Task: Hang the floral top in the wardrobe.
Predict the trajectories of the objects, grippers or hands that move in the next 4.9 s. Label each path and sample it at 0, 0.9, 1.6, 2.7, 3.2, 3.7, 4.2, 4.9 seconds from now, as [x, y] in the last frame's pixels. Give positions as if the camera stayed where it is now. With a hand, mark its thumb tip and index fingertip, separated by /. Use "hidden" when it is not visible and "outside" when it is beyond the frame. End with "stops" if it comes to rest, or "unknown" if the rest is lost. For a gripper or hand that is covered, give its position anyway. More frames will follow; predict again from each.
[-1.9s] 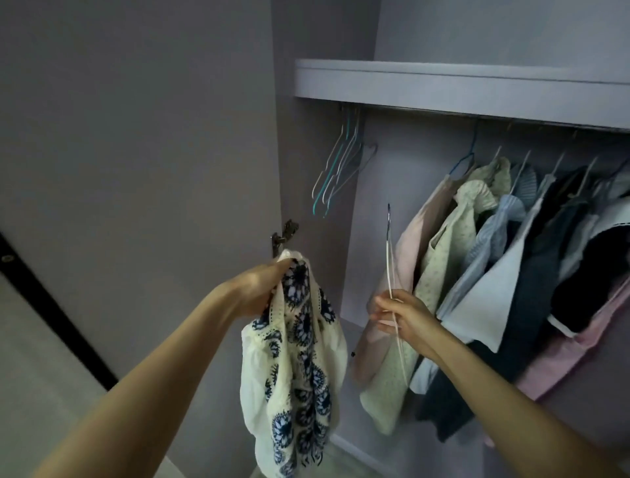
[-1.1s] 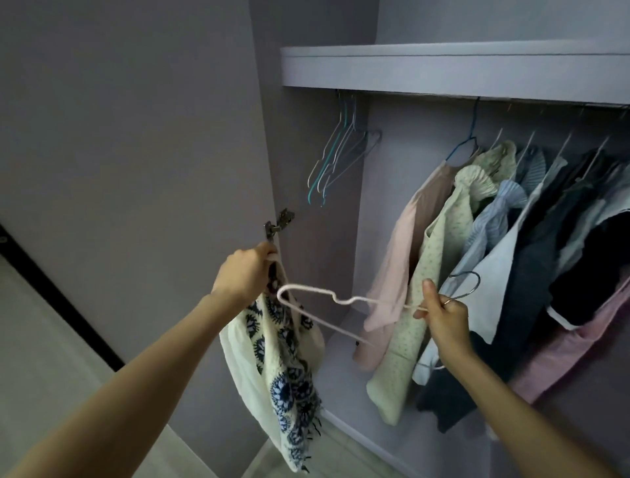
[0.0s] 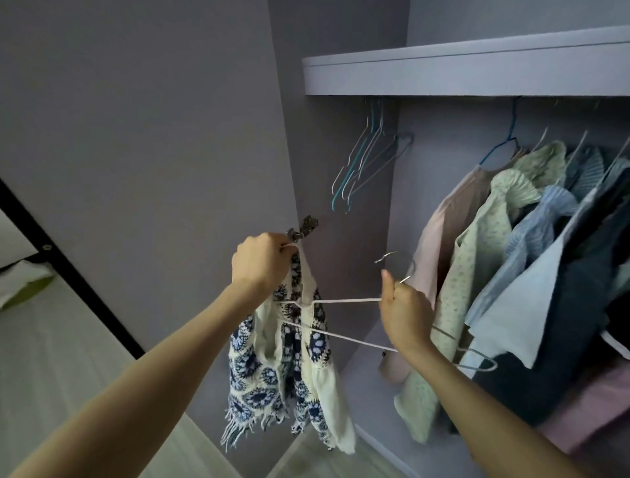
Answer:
white and blue floral crochet top: [287, 355] [278, 375] [278, 360] [321, 347] [328, 328] [361, 342] [360, 329] [385, 247]
white wire hanger: [379, 320] [312, 259] [290, 325] [324, 269] [325, 261] [361, 262] [361, 259] [422, 152]
left hand: [288, 242]/[294, 246] [261, 239]/[252, 254] [248, 251]/[224, 280] [284, 254]/[277, 264] [283, 248]/[283, 255] [309, 248]/[312, 253] [331, 240]/[335, 240] [373, 133]/[379, 83]
right hand: [386, 268]/[389, 296] [331, 324]/[325, 319] [347, 290]/[342, 279] [408, 345]/[419, 360] [407, 281]/[419, 279] [455, 292]/[454, 309] [425, 310]/[427, 313] [420, 180]/[417, 180]

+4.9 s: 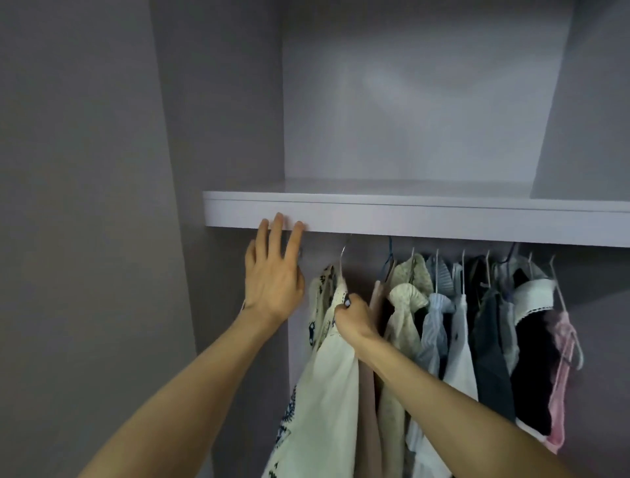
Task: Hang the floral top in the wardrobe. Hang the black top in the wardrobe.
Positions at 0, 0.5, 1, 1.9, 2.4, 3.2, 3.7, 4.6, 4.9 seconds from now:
white and blue floral crochet top: [323, 389] [343, 357] [342, 328] stops
white wire hanger: [341, 279] [357, 265] [356, 260] stops
left hand: [294, 266]/[295, 221] [308, 266]/[305, 222] [293, 306]/[287, 264] unknown
right hand: [342, 306]/[337, 304] [350, 290]/[355, 284] [348, 313]/[345, 300] unknown

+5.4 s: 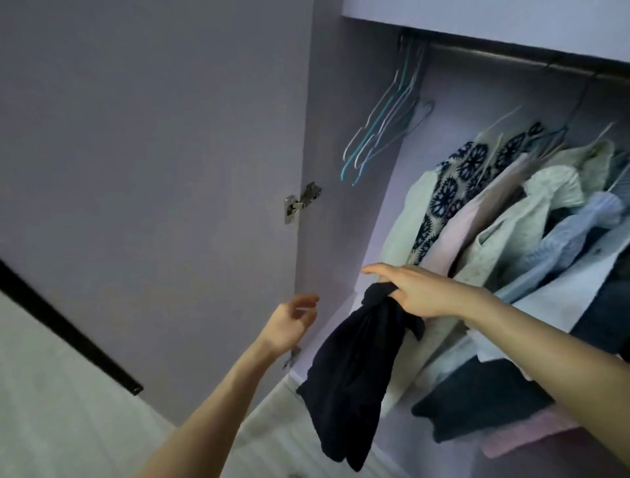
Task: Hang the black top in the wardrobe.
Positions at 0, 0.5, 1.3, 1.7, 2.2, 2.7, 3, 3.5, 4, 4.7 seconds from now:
black top: [356, 370] [357, 295] [302, 263] [305, 251] [325, 260] [339, 270] [325, 290] [300, 297] [313, 291] [320, 296]
light blue hanger: [391, 128] [391, 128] [391, 128] [395, 122] [434, 138] [445, 174] [434, 228] [399, 221] [355, 246] [341, 256]
left hand: [311, 309]/[317, 298] [360, 262]/[354, 229] [324, 196]/[319, 186] [310, 188]/[307, 176] [341, 207]/[330, 195] [356, 202]/[336, 193] [349, 233]/[343, 227] [316, 231]/[323, 220] [268, 198]/[287, 189] [264, 220]/[269, 225]
right hand: [393, 290]/[358, 269] [424, 236]/[390, 231] [385, 173]/[379, 165] [369, 153]/[369, 146] [411, 159]/[412, 146] [400, 238]/[401, 225] [429, 226]/[426, 241] [429, 241]/[435, 260] [399, 247]/[388, 260] [340, 227]/[356, 245]

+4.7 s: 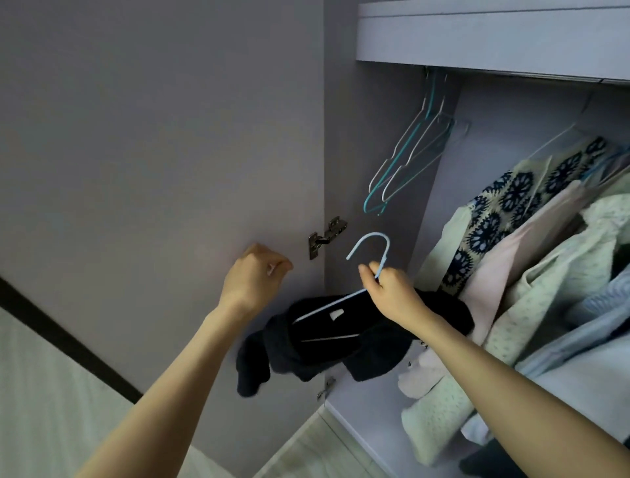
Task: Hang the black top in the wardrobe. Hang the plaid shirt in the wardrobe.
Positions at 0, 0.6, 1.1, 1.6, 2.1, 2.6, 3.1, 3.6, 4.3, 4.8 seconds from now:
black top: [340, 340] [337, 360] [335, 340] [435, 375] [420, 285] [413, 208] [440, 246] [428, 228] hidden hidden
light blue hanger: [359, 301] [367, 282] [361, 277] [419, 284] [439, 180] [471, 117] [513, 139] [507, 124] hidden hidden
left hand: [283, 261]/[289, 265] [311, 281]/[314, 275] [292, 278]/[299, 281] [367, 274]/[373, 259] [392, 155]/[402, 126] [435, 96]/outside [444, 91]/outside [389, 175]/[397, 115] outside unknown
right hand: [361, 266]/[377, 287] [365, 252]/[373, 270] [447, 318]/[439, 312] [481, 328]/[497, 336] [454, 230]/[445, 239] [448, 162]/[452, 159] [465, 189]/[472, 190] [452, 204]/[458, 189] outside unknown

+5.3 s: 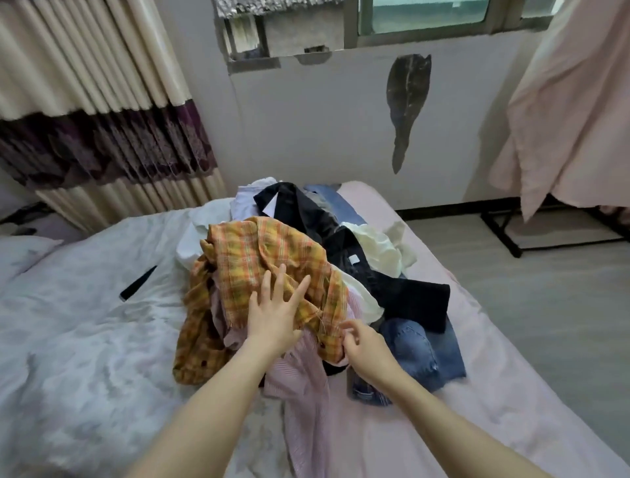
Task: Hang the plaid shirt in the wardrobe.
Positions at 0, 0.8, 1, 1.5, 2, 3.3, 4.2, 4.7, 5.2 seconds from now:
yellow plaid shirt: [266, 276] [280, 470] outside outside hidden hidden hidden hidden hidden
left hand: [303, 322]/[303, 270] outside outside/[261, 432] outside unknown
right hand: [347, 330]/[335, 322] [348, 463]/[333, 468] outside outside unknown

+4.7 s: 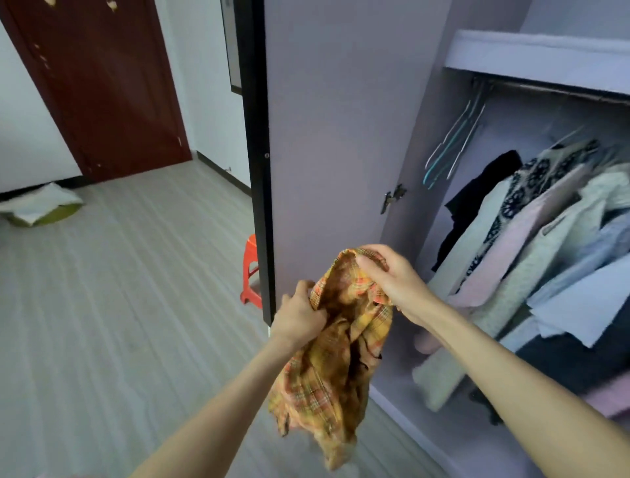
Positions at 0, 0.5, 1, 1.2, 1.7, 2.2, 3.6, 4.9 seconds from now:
yellow plaid shirt: [333, 355] [423, 282] [410, 237] [404, 233] [409, 244] [401, 294] [389, 306] [408, 290]
white wire hanger: [468, 140] [468, 140] [470, 139] [465, 139] [475, 143] [493, 247] [469, 263] [439, 241]
left hand: [325, 306]/[313, 281] [387, 202]/[391, 195] [408, 173]/[413, 169] [405, 179]/[409, 175] [409, 172]/[402, 189] [414, 213]/[419, 237] [407, 230]/[416, 225] [388, 215]/[380, 211]
right hand: [354, 257]/[354, 248] [467, 193]/[458, 191] [449, 160]/[450, 157] [448, 149]/[448, 149] [455, 162]/[459, 155] [486, 238]/[494, 250] [460, 223]/[451, 237] [515, 237]/[504, 227]

